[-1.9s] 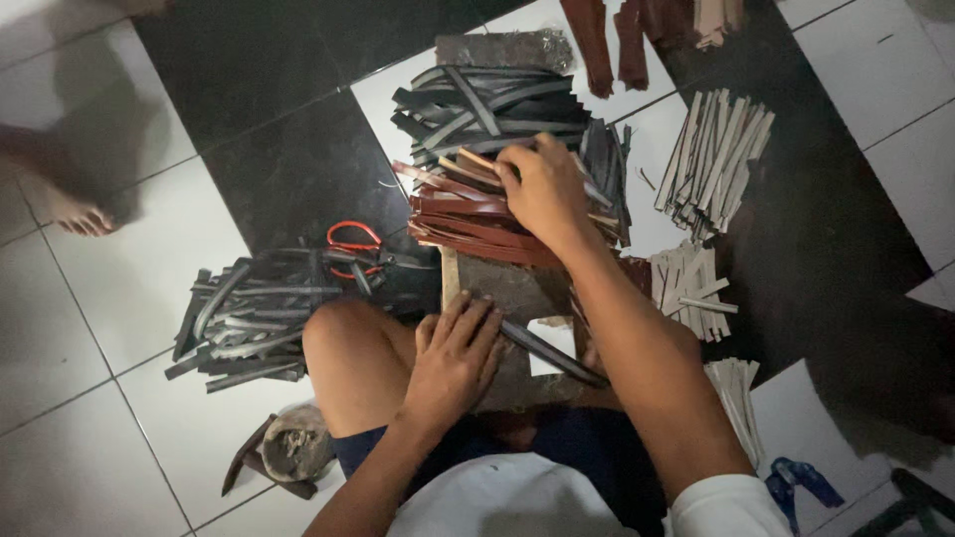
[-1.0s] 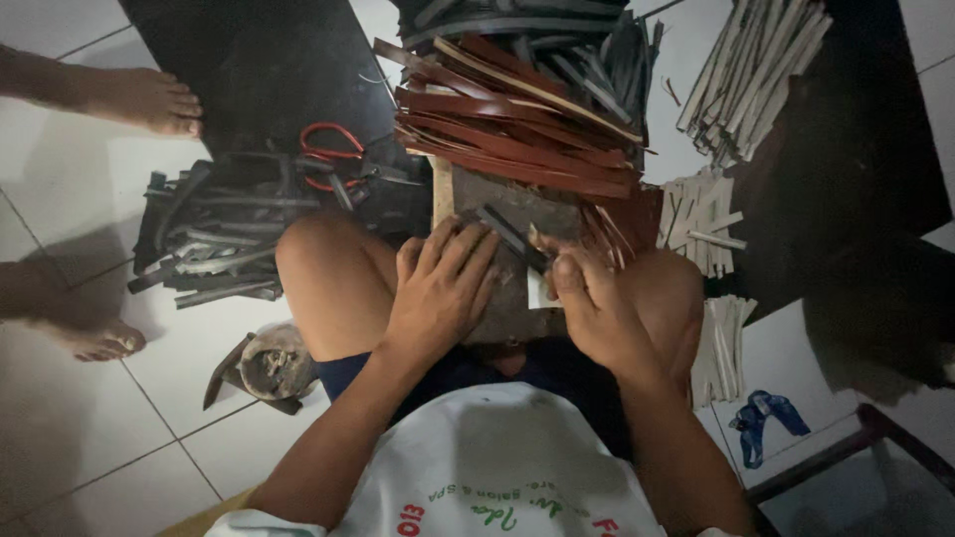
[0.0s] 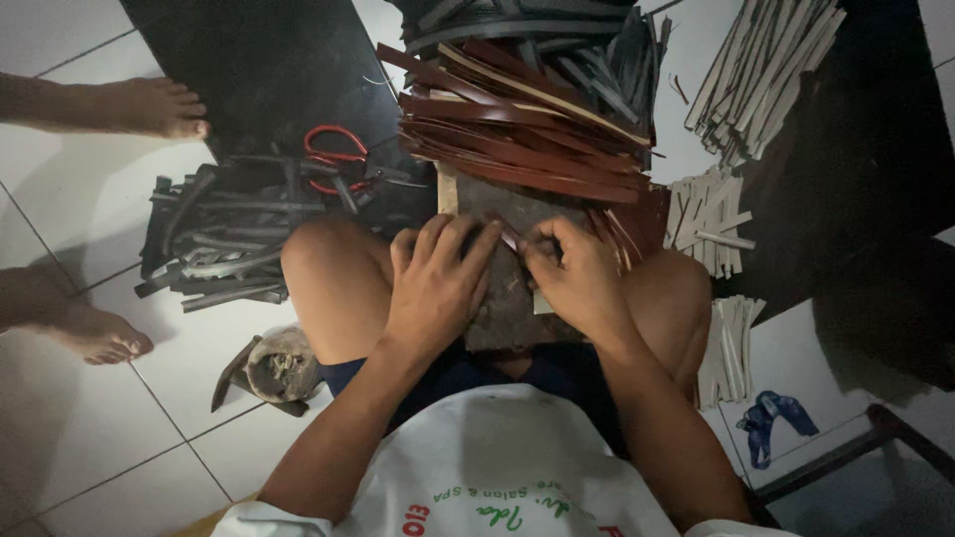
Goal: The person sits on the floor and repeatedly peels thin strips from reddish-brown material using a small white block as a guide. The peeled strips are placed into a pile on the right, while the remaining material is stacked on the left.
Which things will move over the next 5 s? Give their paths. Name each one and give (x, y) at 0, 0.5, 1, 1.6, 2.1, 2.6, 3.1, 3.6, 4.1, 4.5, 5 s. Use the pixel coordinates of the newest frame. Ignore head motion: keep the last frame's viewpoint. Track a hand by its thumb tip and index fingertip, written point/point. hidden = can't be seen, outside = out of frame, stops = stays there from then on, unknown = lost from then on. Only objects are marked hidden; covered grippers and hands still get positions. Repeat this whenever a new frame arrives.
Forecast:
reddish-brown leather strip: (528, 254) (548, 275) (546, 279) (520, 266) (525, 269) (527, 275) (525, 277) (519, 275) (502, 269) stops
left hand: (482, 268)/(495, 223) (478, 270)/(502, 237) (486, 281)/(507, 244) (479, 281)/(499, 246) (470, 282)/(499, 246) (491, 297)/(516, 260) (499, 305)/(519, 267) (511, 319)/(535, 286) (509, 319)/(530, 284) (514, 319)/(537, 289) (517, 326)/(537, 288)
right hand: (525, 247)/(530, 240) (556, 282)/(563, 275) (555, 283)/(564, 276) (519, 263)/(535, 263) (541, 278)/(553, 273) (553, 289)/(562, 282) (557, 299)/(569, 293) (562, 307)/(572, 299) (561, 300)/(571, 292) (576, 307)/(582, 302) (578, 306)/(581, 298)

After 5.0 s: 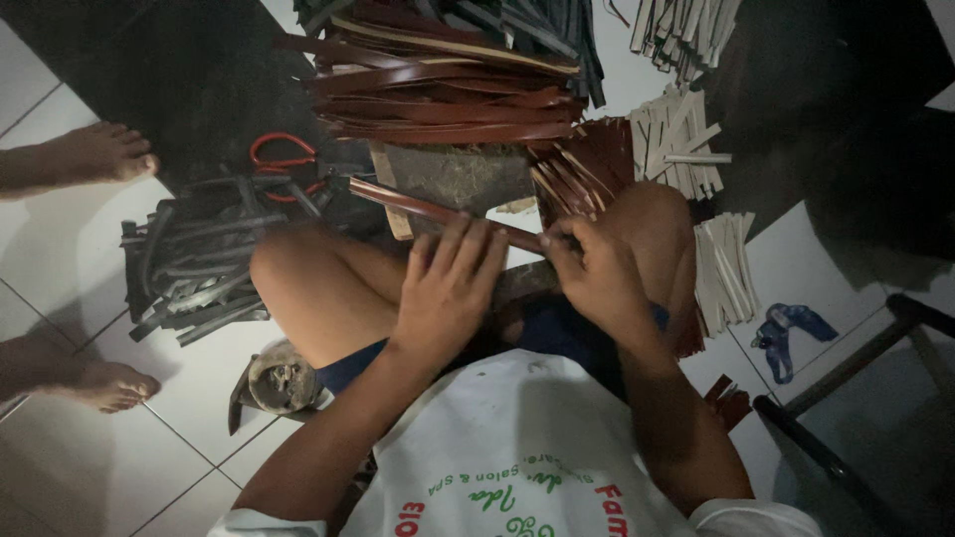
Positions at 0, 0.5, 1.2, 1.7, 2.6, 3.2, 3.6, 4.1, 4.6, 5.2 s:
reddish-brown leather strip: (455, 219) (446, 218) (449, 220) (451, 221) (437, 271) (467, 302) (517, 334) (460, 275) (762, 88) hidden
left hand: (485, 276)/(496, 231) (494, 278)/(508, 235) (499, 282)/(524, 243) (502, 284)/(521, 245) (433, 269)/(440, 265) (389, 206)/(403, 212) (497, 247)/(497, 252) (430, 236)/(433, 259) (433, 268)/(439, 244) (396, 231)/(389, 212)
right hand: (547, 242)/(550, 235) (533, 241)/(540, 233) (550, 249)/(553, 239) (543, 247)/(555, 241) (515, 351)/(516, 351) (541, 394)/(540, 401) (543, 333)/(537, 298) (517, 350)/(515, 344) (751, 185)/(743, 178) (699, 65)/(700, 50)

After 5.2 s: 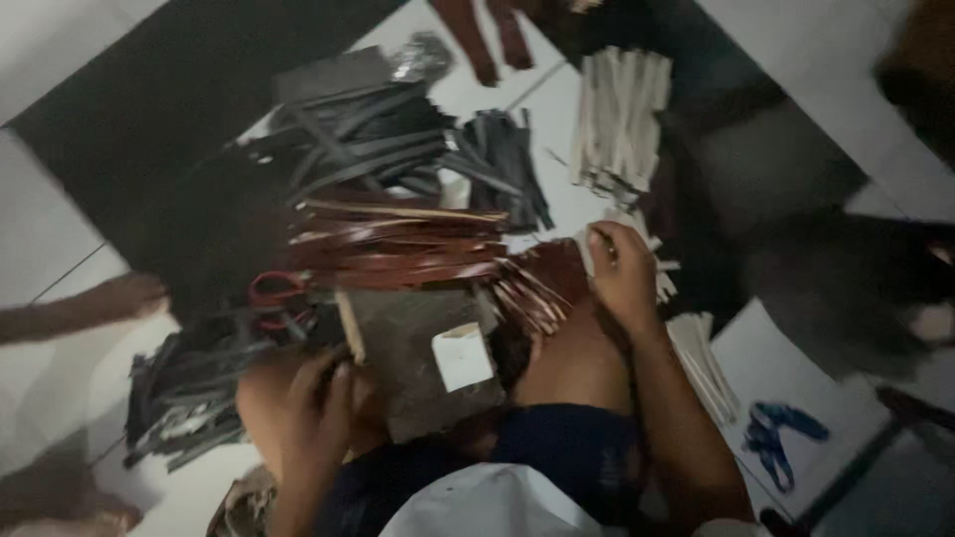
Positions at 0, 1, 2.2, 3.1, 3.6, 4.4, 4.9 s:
black padding strip: hidden (302, 134) (404, 371) (431, 359) (407, 362) hidden hidden
reddish-brown leather strip: hidden (357, 186) (424, 480) (510, 376) (413, 353) (400, 346) (398, 345)
left hand: (347, 371)/(342, 352) (292, 174)/(291, 143) (358, 395)/(360, 372) (367, 356)/(359, 339) (363, 347)/(354, 332) (345, 341)/(350, 323) (365, 338)/(343, 324)
right hand: (586, 220)/(589, 207) (349, 141)/(315, 107) (420, 442)/(406, 404) (521, 388)/(518, 377) (415, 353)/(421, 341) (401, 348)/(404, 339) (401, 345)/(404, 337)

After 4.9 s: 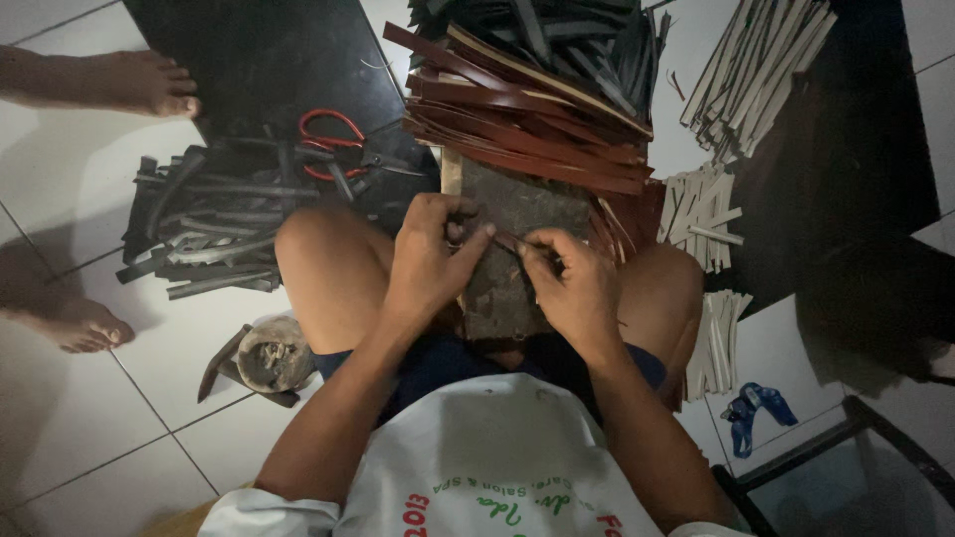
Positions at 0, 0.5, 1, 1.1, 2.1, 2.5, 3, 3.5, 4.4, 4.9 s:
reddish-brown leather strip: (521, 248) (538, 263) (541, 267) (542, 268) (516, 254) (532, 258) (531, 257) (506, 247) stops
left hand: (488, 230)/(467, 207) (484, 243)/(497, 228) (474, 257)/(503, 233) (477, 256)/(502, 236) (484, 278)/(500, 236) (481, 279)/(500, 237) (498, 281)/(514, 245) (486, 283)/(504, 245) (492, 284)/(515, 251) (515, 299)/(535, 258)
right hand: (524, 249)/(525, 241) (549, 266)/(555, 261) (547, 270)/(553, 265) (548, 268)/(555, 264) (517, 247)/(539, 244) (556, 272)/(564, 263) (552, 272)/(562, 264) (517, 250)/(537, 240) (557, 271)/(565, 263) (555, 271)/(572, 265)

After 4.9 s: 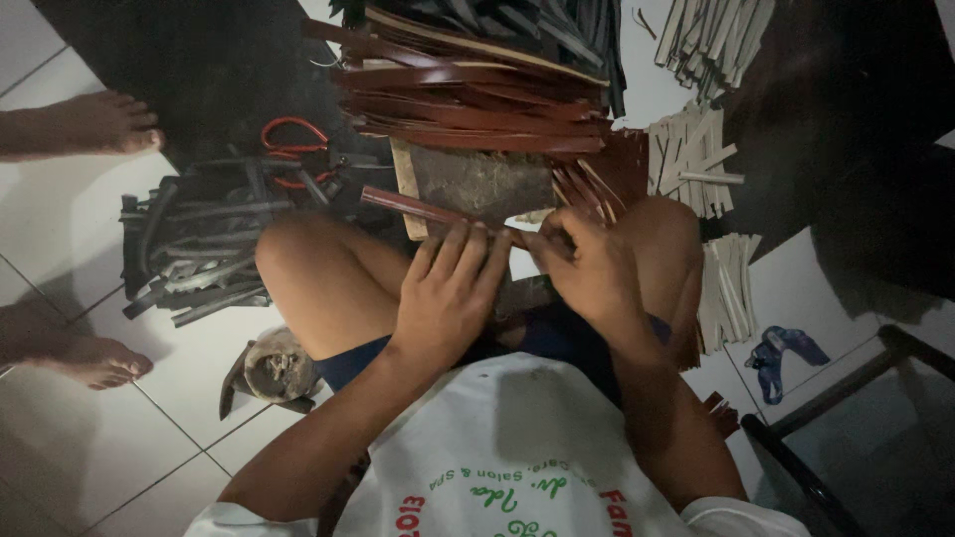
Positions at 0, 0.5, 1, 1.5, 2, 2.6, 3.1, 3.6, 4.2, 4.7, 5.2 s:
reddish-brown leather strip: (469, 224) (461, 223) (459, 224) (442, 228) (441, 229) (442, 228) (455, 222) (464, 265) (495, 332) (520, 323) (819, 102)
left hand: (488, 276)/(501, 230) (490, 275)/(501, 234) (512, 281)/(526, 240) (493, 276)/(504, 237) (505, 286)/(518, 239) (508, 293)/(518, 238) (521, 314)/(517, 292) (504, 310)/(505, 310) (415, 256)/(423, 270) (377, 249)/(418, 232) (436, 280)/(436, 255)
right hand: (529, 240)/(547, 231) (548, 248)/(552, 240) (544, 244)/(550, 233) (546, 246)/(553, 238) (549, 251)/(557, 241) (558, 275)/(549, 256) (546, 275)/(553, 256) (548, 341)/(540, 333) (573, 409)/(570, 407) (616, 379)/(616, 369) (825, 150)/(824, 154)

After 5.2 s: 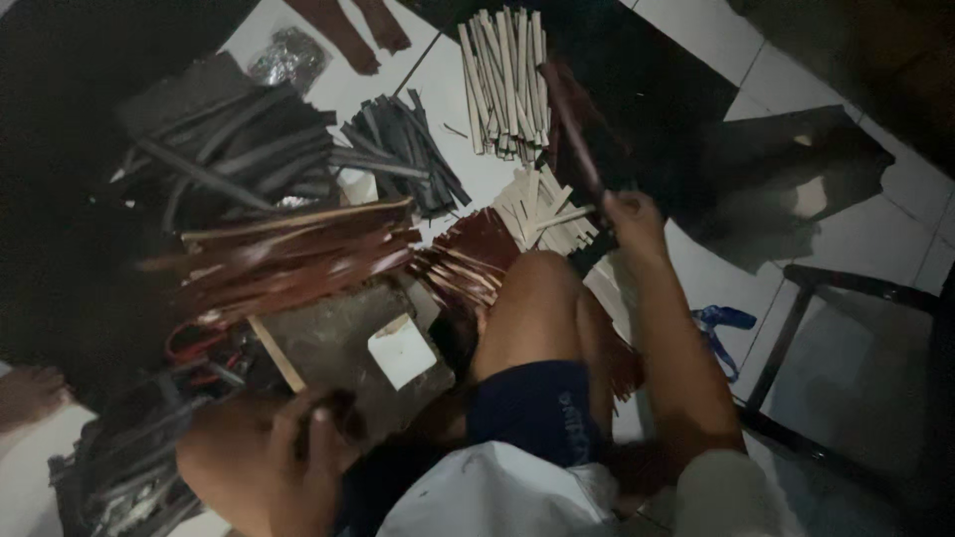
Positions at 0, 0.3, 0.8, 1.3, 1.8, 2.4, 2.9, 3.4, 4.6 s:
reddish-brown leather strip: (576, 142) (593, 100) (592, 89) (592, 87) hidden hidden hidden hidden hidden
black padding strip: (201, 175) (201, 175) (201, 175) (201, 175) (195, 161) (187, 145) (181, 179) (350, 346) (389, 354)
left hand: (325, 416)/(323, 392) (393, 362)/(386, 347) (395, 337)/(385, 326) (393, 328)/(384, 310) (403, 346)/(393, 323) (380, 368)/(372, 349) (332, 365)/(314, 345) (297, 352)/(258, 331) (338, 373)/(324, 350)
right hand: (597, 173)/(607, 173) (593, 133)/(604, 122) (598, 113)/(599, 108) (563, 125)/(573, 114) (517, 121)/(523, 109) (205, 165)/(214, 131) (237, 214)/(230, 195) (373, 365)/(379, 348) (393, 346)/(396, 336)

